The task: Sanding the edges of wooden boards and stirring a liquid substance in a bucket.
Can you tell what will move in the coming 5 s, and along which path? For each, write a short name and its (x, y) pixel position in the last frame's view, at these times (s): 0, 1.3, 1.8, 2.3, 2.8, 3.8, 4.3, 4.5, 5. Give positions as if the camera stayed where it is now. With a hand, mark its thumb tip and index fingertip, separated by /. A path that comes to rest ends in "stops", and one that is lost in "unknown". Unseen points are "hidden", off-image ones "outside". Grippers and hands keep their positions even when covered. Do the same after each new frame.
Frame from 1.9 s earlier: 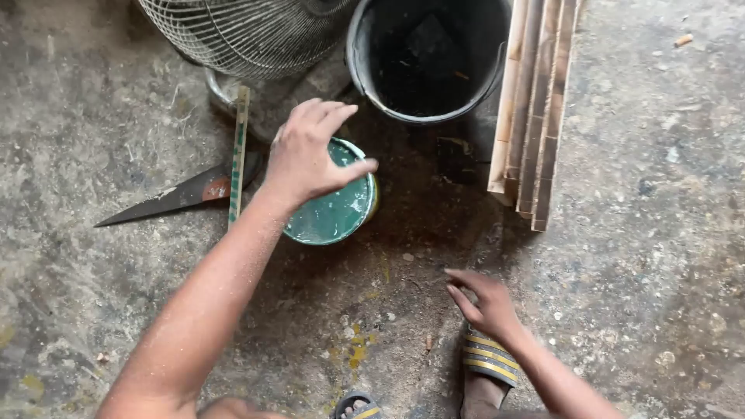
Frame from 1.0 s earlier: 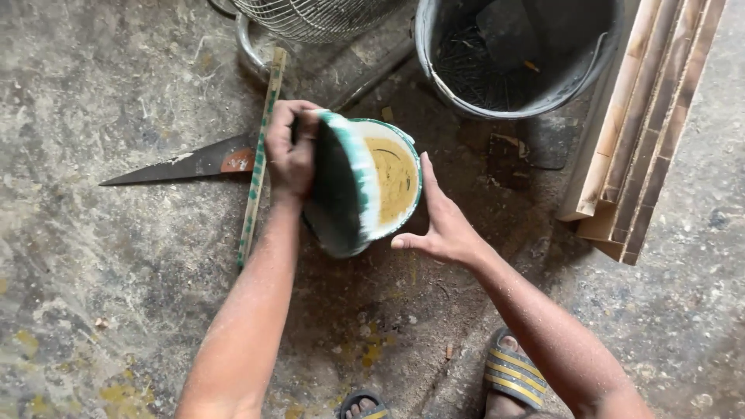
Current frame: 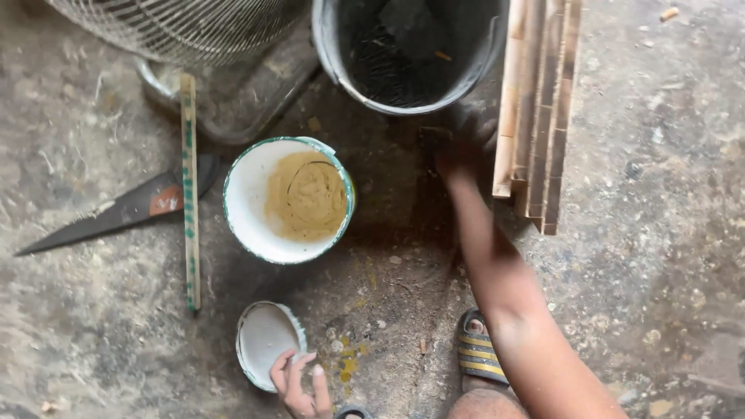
flat metal putty scraper: hidden hidden hidden (438, 203) (372, 303) (401, 314) (353, 210) (287, 168) (276, 179)
long wooden stick with green marks: (191, 192) (191, 192) (191, 192) (191, 192) (191, 192) (191, 192) (165, 202) (76, 281) outside
left hand: (320, 373)/(315, 358) (375, 318)/(372, 301) (372, 309)/(368, 295) (360, 288)/(355, 278) (367, 286)/(357, 281) (240, 296)/(242, 295) (164, 276)/(193, 245) (104, 293)/(109, 294) outside
right hand: (443, 131)/(471, 112) (441, 126)/(445, 131) (435, 110)/(478, 92) (449, 216)/(452, 206) (387, 290)/(393, 275) (416, 301)/(426, 292) (374, 222)/(367, 172) (308, 177)/(296, 136) (292, 186)/(276, 160)

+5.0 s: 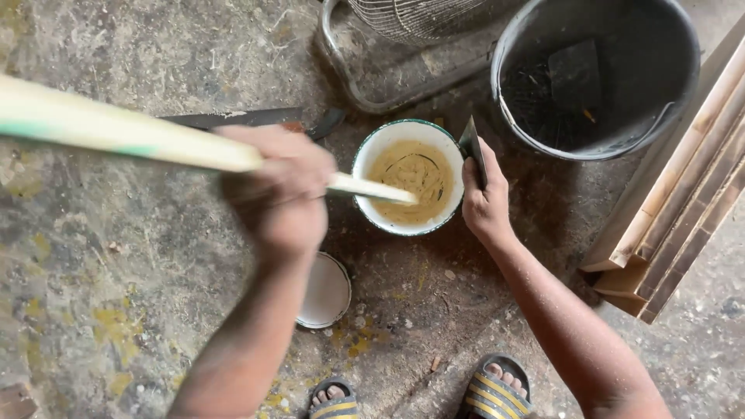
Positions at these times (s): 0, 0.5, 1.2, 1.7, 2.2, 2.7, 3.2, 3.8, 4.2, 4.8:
flat metal putty scraper: (473, 149) (479, 155) (486, 157) (551, 159) (502, 256) (441, 275) (424, 268) (543, 394) outside outside
long wooden stick with green marks: (250, 155) (370, 157) (345, 169) (267, 207) outside outside outside (409, 89) stops
light wooden board: (696, 239) (696, 239) (696, 239) (696, 239) (696, 239) (696, 239) (696, 239) (696, 239) (696, 239) outside
left hand: (257, 154)/(244, 156) (411, 138)/(402, 163) (367, 142)/(379, 179) (187, 172)/(241, 221) outside outside outside (337, 247)/(323, 220) (726, 218)/(730, 152) outside
right hand: (468, 162)/(467, 135) (474, 164)/(474, 141) (482, 166)/(482, 143) (546, 172)/(559, 139) (562, 249)/(511, 201) (476, 271)/(449, 227) (459, 245)/(437, 226) outside/(556, 398) outside outside

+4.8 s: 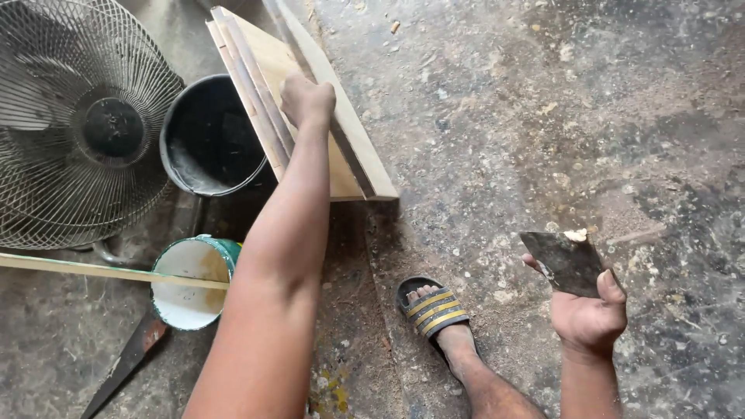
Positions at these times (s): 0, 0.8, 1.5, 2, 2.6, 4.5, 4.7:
flat metal putty scraper: (569, 262) (475, 194) (472, 192) (469, 196) (468, 181) hidden hidden
light wooden board: (338, 105) (429, 257) (439, 254) (438, 253) (442, 255) (601, 247) (591, 263)
left hand: (320, 91)/(312, 86) (423, 280)/(415, 253) (434, 281)/(437, 226) (435, 279)/(438, 226) (438, 282)/(440, 227) (524, 263)/(561, 256) (555, 229)/(569, 238)
right hand: (602, 275)/(574, 238) (483, 214)/(474, 182) (455, 215)/(455, 188) (456, 216)/(453, 191) (480, 191)/(468, 180) unknown

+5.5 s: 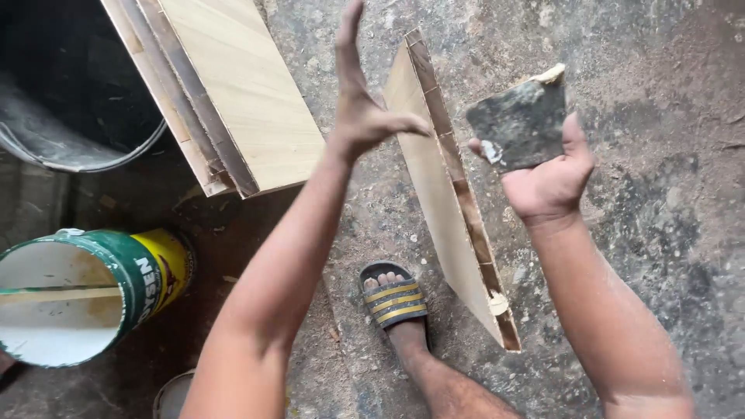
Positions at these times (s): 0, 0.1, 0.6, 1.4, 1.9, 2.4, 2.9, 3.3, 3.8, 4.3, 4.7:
flat metal putty scraper: (519, 120) (505, 119) (531, 102) (432, 86) (481, 59) (467, 57) (451, 49) (452, 50) (473, 80) (486, 119) (452, 94)
light wooden board: (448, 198) (447, 188) (483, 227) (485, 215) (487, 213) (486, 218) (485, 217) (483, 218) (483, 217) (492, 214) (486, 215)
left hand: (436, 130)/(357, 6) (428, 124)/(402, 10) (435, 155)/(402, 108) (459, 163)/(422, 111) (458, 164)/(422, 121) (459, 166)/(425, 121) (461, 167)/(428, 117) stops
right hand: (572, 114)/(535, 85) (554, 114)/(521, 84) (565, 104)/(532, 75) (434, 128)/(411, 101) (464, 99)/(454, 84) (452, 113)/(440, 89) (433, 102)/(427, 85) (431, 104)/(426, 85) (449, 143)/(452, 118) (517, 156)/(488, 136) (458, 139)/(437, 116)

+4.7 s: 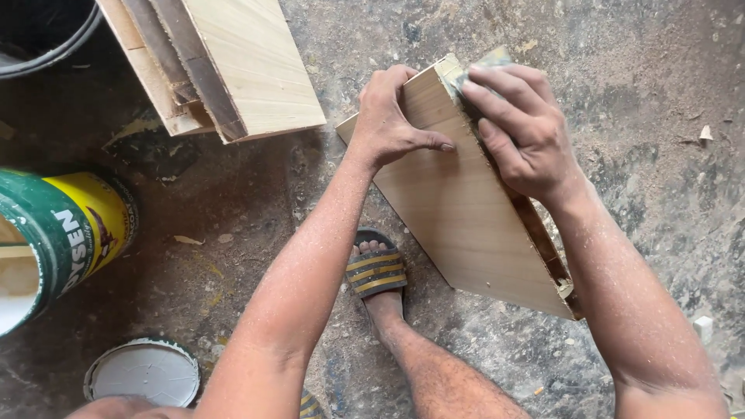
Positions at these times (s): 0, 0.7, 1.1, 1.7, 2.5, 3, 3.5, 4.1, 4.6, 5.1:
flat metal putty scraper: (485, 72) (521, 62) (557, 133) (550, 158) (574, 157) (575, 212) (600, 212) (594, 248) (592, 228) (598, 223)
light wooden board: (463, 200) (460, 202) (464, 200) (471, 195) (463, 197) (469, 194) (470, 191) (463, 196) (474, 190) (472, 195)
left hand: (456, 149)/(422, 87) (459, 150)/(426, 86) (462, 149)/(429, 91) (467, 148)/(436, 87) (470, 149)/(440, 85) (468, 147)/(436, 86) (471, 145)/(439, 81) (473, 149)/(446, 82) (476, 147)/(449, 74) (476, 148)/(453, 71)
right hand: (479, 121)/(462, 93) (474, 129)/(470, 89) (509, 196)/(505, 153) (567, 205)/(545, 179) (513, 203)/(517, 171) (589, 260)/(569, 230) (548, 247)/(546, 218) (546, 285)/(545, 253) (546, 261)/(542, 240) (545, 265)/(542, 231)

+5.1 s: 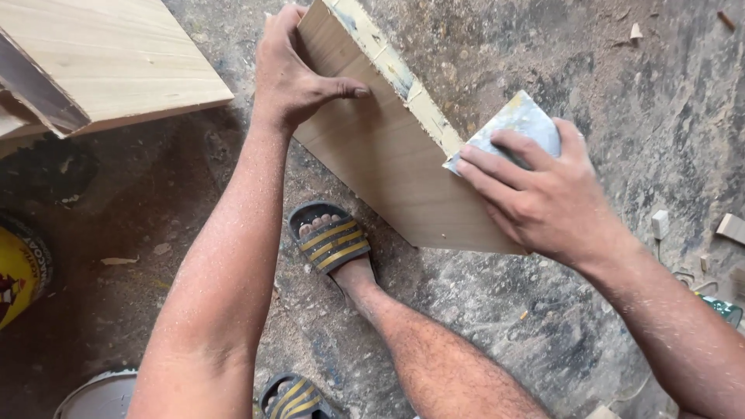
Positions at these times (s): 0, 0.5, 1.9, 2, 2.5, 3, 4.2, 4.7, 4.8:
flat metal putty scraper: (508, 136) (543, 214) (548, 232) (519, 233) (486, 189) (461, 185) (400, 188) (214, 335) (40, 403)
light wooden board: (387, 142) (386, 147) (372, 163) (374, 179) (392, 195) (359, 139) (21, 139) outside outside
left hand: (374, 93)/(326, 18) (373, 99)/(329, 26) (334, 111)/(291, 42) (322, 125)/(275, 57) (354, 167)/(329, 115) (445, 169)/(472, 123) (6, 323)/outside outside outside
right hand: (473, 192)/(460, 159) (513, 256)/(500, 228) (563, 258)/(548, 229) (544, 239)/(528, 209) (507, 206)/(476, 185) (485, 186)/(473, 151) (432, 189)/(406, 151) (227, 348)/(192, 338) (55, 412)/(22, 403)

